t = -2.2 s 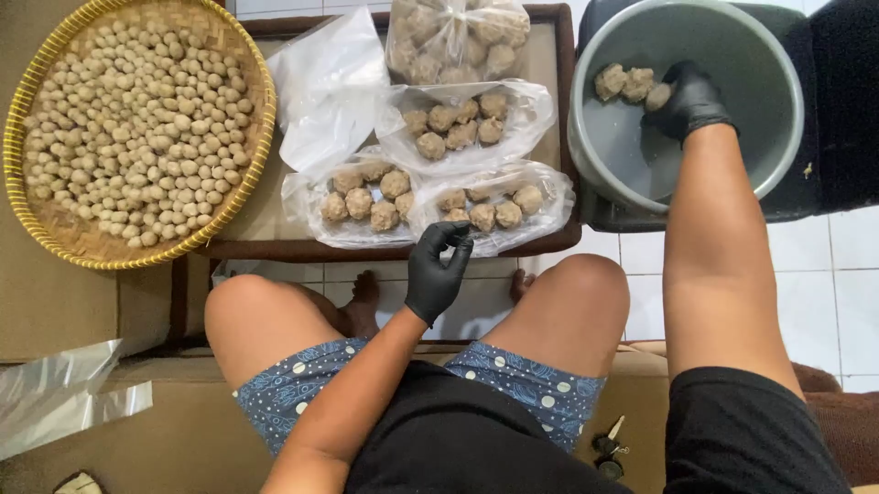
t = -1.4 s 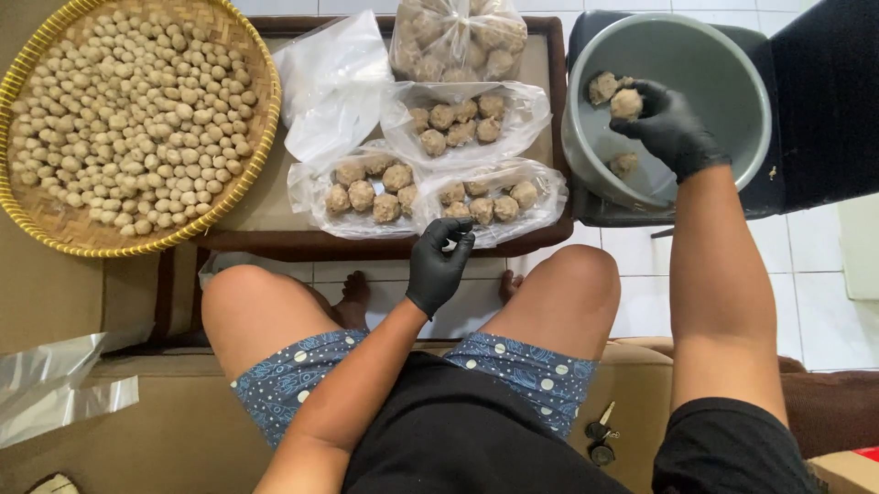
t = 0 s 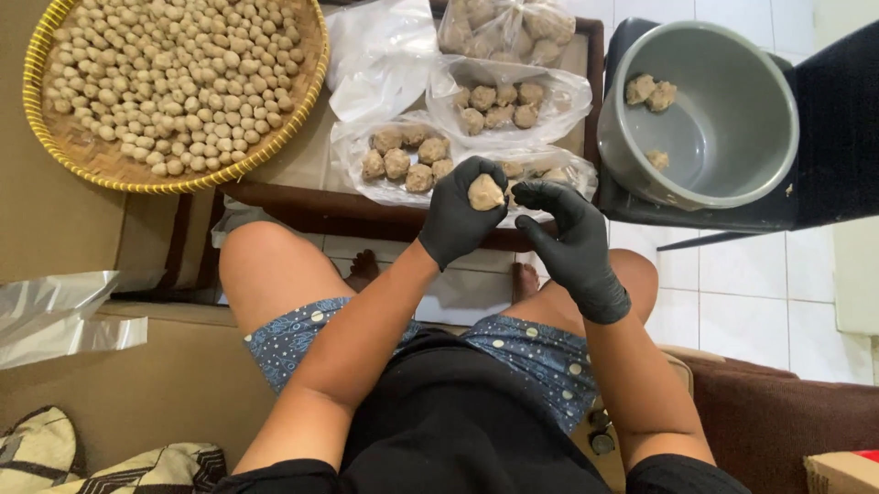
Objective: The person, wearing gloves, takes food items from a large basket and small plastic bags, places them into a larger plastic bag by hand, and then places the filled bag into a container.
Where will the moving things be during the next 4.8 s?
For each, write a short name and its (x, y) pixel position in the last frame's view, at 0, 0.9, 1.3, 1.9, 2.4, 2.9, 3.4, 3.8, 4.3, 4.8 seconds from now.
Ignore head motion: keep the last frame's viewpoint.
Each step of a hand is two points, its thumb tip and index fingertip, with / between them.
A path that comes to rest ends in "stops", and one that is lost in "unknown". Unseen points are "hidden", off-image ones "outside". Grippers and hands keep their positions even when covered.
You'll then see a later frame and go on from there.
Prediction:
large beige meatball: (485, 192) (511, 181) (523, 192) (522, 206) (521, 208) (574, 172) (517, 191) (501, 173) (502, 168) (499, 166)
left hand: (507, 203)/(500, 178) (517, 206)/(502, 149) (529, 212)/(525, 169) (541, 225)/(530, 179) (538, 226)/(529, 179) (511, 200)/(502, 156) (475, 183)/(472, 175) (461, 183)/(461, 176) (470, 183)/(468, 181) (469, 188)/(467, 188)
right hand: (512, 218)/(524, 189) (526, 190)/(538, 169) (536, 185)/(522, 180) (547, 193)/(522, 181) (538, 200)/(515, 187) (585, 174)/(573, 156) (503, 200)/(525, 170) (497, 186)/(503, 160) (503, 178)/(506, 153) (494, 178)/(497, 153)

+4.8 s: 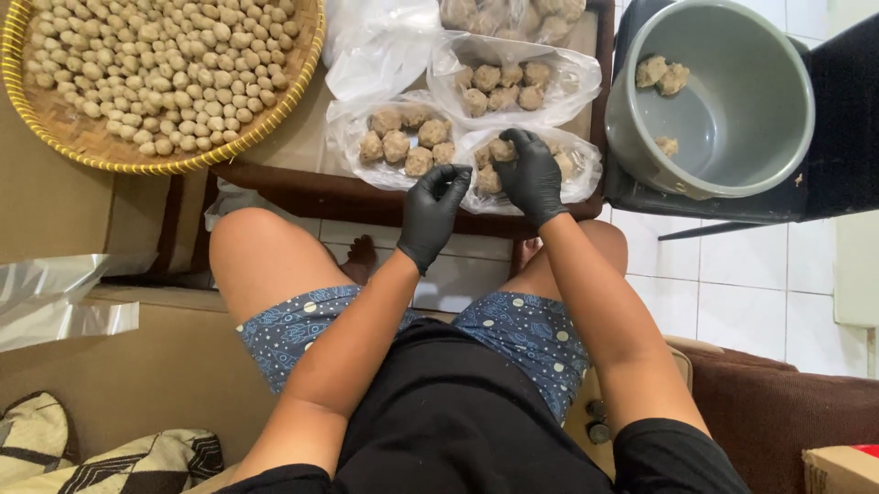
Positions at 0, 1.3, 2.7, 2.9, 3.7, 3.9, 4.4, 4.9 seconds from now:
large beige meatball: (666, 145) (666, 145) hidden hidden (609, 118) (534, 170) (464, 189) (462, 182)
left hand: (472, 173)/(469, 172) (476, 183)/(476, 178) (479, 189)/(480, 184) (478, 187)/(479, 184) (498, 176)/(501, 172) (483, 159)/(513, 148) (453, 161)/(484, 160) (452, 178)/(465, 141)
right hand: (497, 163)/(501, 136) (506, 165)/(506, 149) (648, 88)/(663, 76) (666, 107)/(678, 96) (589, 135)/(622, 89) (517, 196)/(551, 140) (507, 206)/(523, 163) (486, 214)/(495, 187)

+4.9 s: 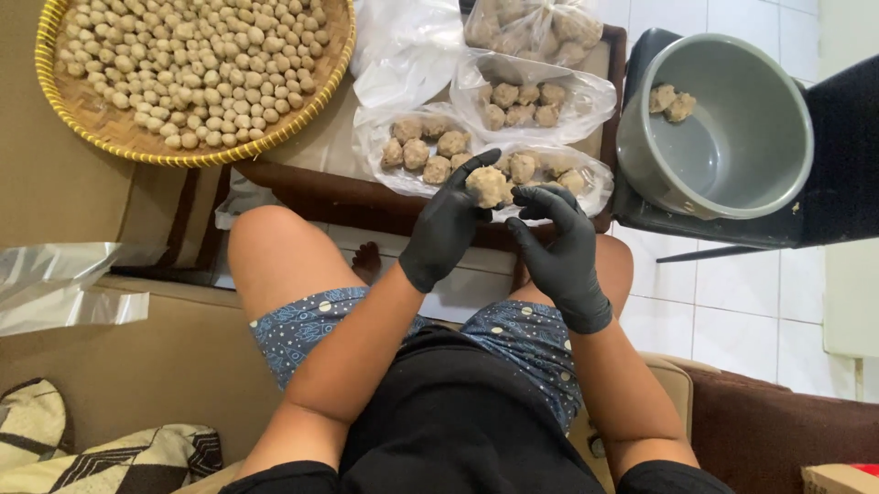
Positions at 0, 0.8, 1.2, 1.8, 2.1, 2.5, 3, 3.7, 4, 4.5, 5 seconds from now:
large beige meatball: (488, 187) (508, 211) (514, 217) (517, 216) (518, 224) (499, 243) (496, 244) (493, 240) (497, 235) (543, 148) (546, 100)
left hand: (478, 182)/(492, 148) (522, 229)/(512, 178) (524, 234)/(524, 194) (525, 232)/(525, 194) (529, 245)/(528, 199) (544, 258)/(536, 228) (533, 251)/(524, 233) (531, 247)/(515, 234) (532, 250)/(525, 217) (493, 218)/(486, 217) (485, 218)/(483, 218)
right hand: (509, 218)/(519, 193) (525, 216)/(526, 184) (515, 219)/(513, 200) (512, 225)/(526, 193) (536, 223)/(509, 207) (499, 246)/(492, 213) (516, 230)/(494, 208) (508, 244)/(505, 194) (504, 241)/(495, 206) (534, 158)/(548, 137) (540, 113)/(556, 90)

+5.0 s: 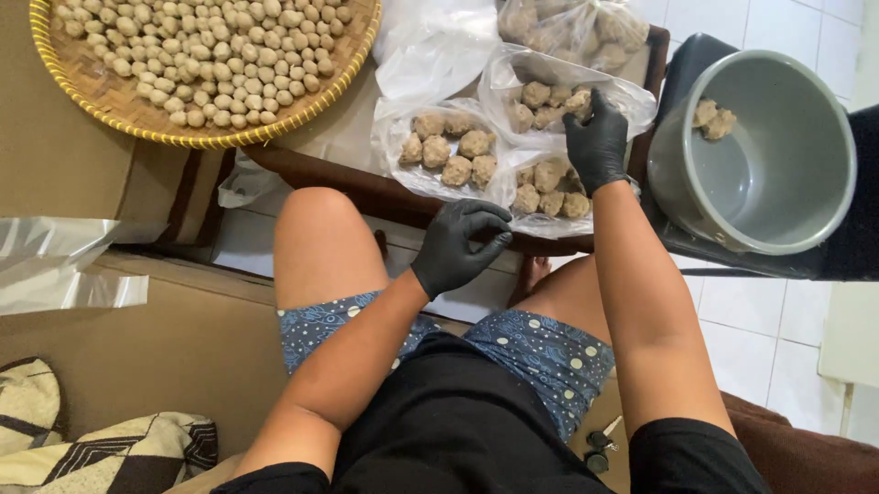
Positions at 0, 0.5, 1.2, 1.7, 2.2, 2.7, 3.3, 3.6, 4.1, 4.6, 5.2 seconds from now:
large beige meatball: (718, 123) (718, 123) (718, 123) (741, 109) (769, 92) (571, 199) (524, 223) (517, 228) (520, 248) (515, 247) (510, 251)
left hand: (508, 234)/(507, 232) (511, 223)/(511, 219) (538, 224)/(539, 220) (546, 224)/(545, 222) (541, 224)/(542, 223) (535, 234)/(539, 229) (554, 236)/(551, 209) (543, 241)/(535, 219) (554, 279)/(552, 226) (554, 264)/(539, 244) (548, 282)/(543, 235)
right hand: (571, 116)/(591, 93) (569, 124)/(581, 99) (715, 116)/(727, 96) (663, 142)/(674, 118) (743, 106)/(776, 73) (556, 216)/(587, 180) (526, 235)/(539, 202) (545, 243)/(557, 206) (514, 258)/(525, 221) (519, 259)/(528, 210) (521, 255)/(522, 220)

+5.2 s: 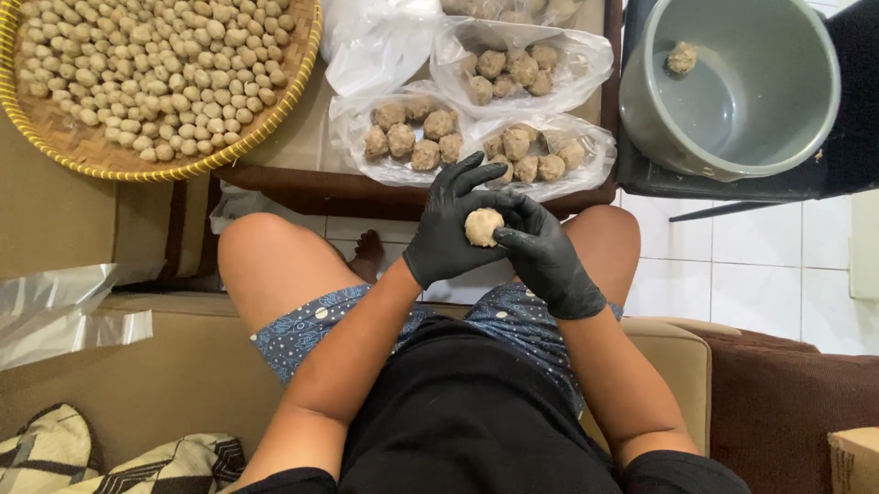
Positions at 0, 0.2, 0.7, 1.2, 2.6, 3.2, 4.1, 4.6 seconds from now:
large beige meatball: (483, 226) (484, 225) (492, 230) (486, 220) (493, 240) (491, 239) (495, 238) (520, 197)
left hand: (523, 250)/(512, 205) (523, 243)/(511, 210) (527, 257)/(520, 200) (525, 239)/(512, 201) (529, 259)/(526, 220) (527, 247)/(515, 234) (530, 236)/(522, 228) (503, 218)/(491, 177)
right hand: (497, 228)/(494, 193) (497, 225)/(489, 191) (493, 239)/(494, 206) (490, 228)/(485, 188) (497, 238)/(490, 215) (492, 237)/(482, 218) (496, 234)/(489, 230) (512, 206)/(522, 188)

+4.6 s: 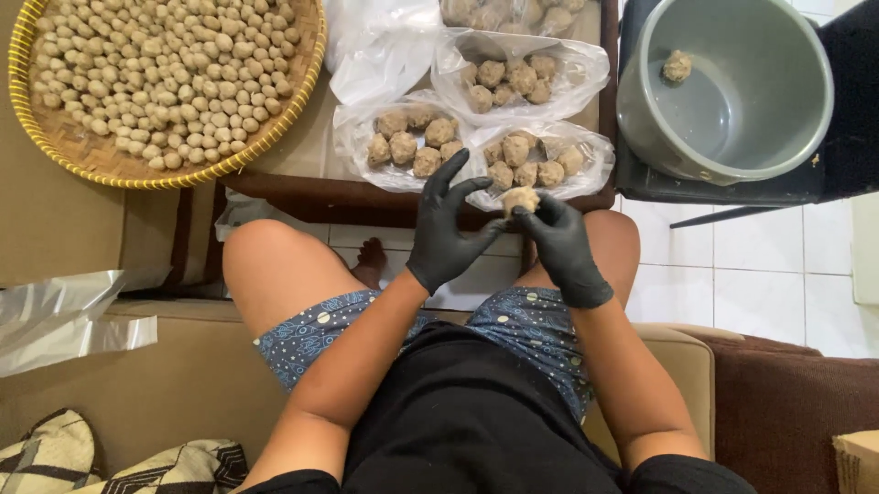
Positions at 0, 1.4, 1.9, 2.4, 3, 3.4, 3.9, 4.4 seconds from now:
large beige meatball: (519, 202) (543, 152) stops
large beige meatball: (676, 67) (676, 67) (676, 67) (676, 67) (676, 67) (676, 67) (635, 107) (594, 146)
left hand: (502, 222)/(490, 181) (459, 206)/(460, 194) (467, 208)/(469, 201) (470, 207)/(474, 203) (471, 213)/(476, 206) (478, 212)/(480, 204) (486, 205)/(491, 201) (512, 199)/(506, 168)
right hand: (512, 210)/(522, 193) (649, 92)/(648, 81) (656, 100)/(669, 74) (642, 124)/(645, 119) (647, 132)/(649, 148) (667, 73)/(683, 50) (646, 99)/(650, 90) (595, 136)/(588, 114)

